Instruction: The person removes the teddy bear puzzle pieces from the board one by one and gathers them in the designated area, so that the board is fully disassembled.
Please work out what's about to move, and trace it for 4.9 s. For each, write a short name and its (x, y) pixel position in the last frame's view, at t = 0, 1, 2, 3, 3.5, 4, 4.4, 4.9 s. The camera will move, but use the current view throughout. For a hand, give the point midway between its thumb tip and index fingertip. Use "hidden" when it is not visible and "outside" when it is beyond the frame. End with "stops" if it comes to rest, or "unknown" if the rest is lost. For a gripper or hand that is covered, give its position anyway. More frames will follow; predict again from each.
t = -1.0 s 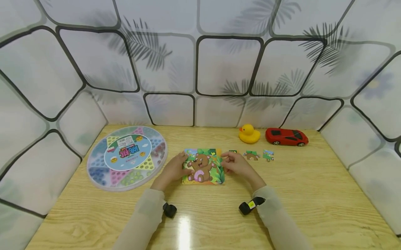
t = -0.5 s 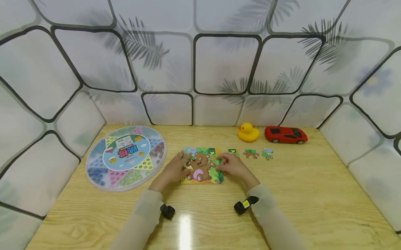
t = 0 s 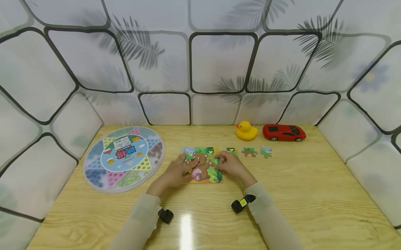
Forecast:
green puzzle piece with bear paw and leaves: (213, 162) (211, 162) (212, 160) (212, 161) (212, 161) (216, 160) (233, 158) (264, 154)
right hand: (214, 162) (215, 162) (216, 159) (215, 158) (215, 157) (222, 154) (238, 152) (269, 148)

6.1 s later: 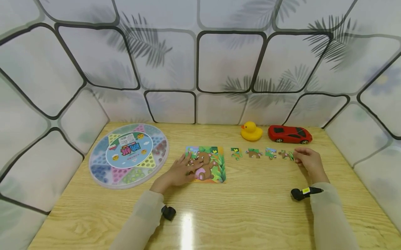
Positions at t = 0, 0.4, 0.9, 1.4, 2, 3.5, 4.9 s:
right hand: (293, 151) (294, 151) (295, 149) (285, 146) (253, 148) (208, 161) (208, 162)

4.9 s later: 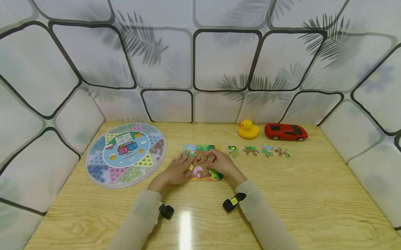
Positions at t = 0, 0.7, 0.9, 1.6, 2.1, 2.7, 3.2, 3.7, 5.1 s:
brown puzzle piece with bear face and chest: (202, 161) (202, 160) (202, 160) (203, 160) (203, 160) (209, 159) (231, 159) (261, 155) (301, 155)
right hand: (205, 161) (207, 158) (207, 158) (208, 156) (208, 157) (213, 155) (235, 152) (264, 148) (306, 151)

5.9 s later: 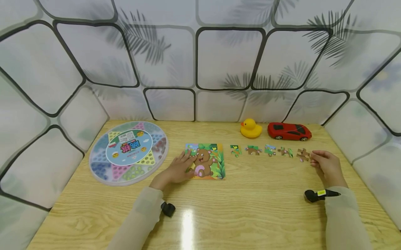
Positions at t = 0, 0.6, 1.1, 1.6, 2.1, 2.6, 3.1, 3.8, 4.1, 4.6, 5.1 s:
right hand: (310, 152) (311, 148) (283, 141) (247, 144) (217, 153) (200, 159) stops

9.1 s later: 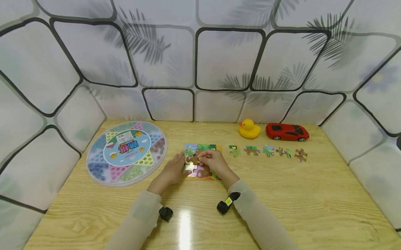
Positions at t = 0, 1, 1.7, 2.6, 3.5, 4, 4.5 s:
puzzle piece with bear arm and yellow-green edge: (192, 160) (191, 159) (212, 158) (237, 164) stops
right hand: (198, 158) (198, 157) (218, 156) (243, 161) (247, 162) (245, 162) (234, 164)

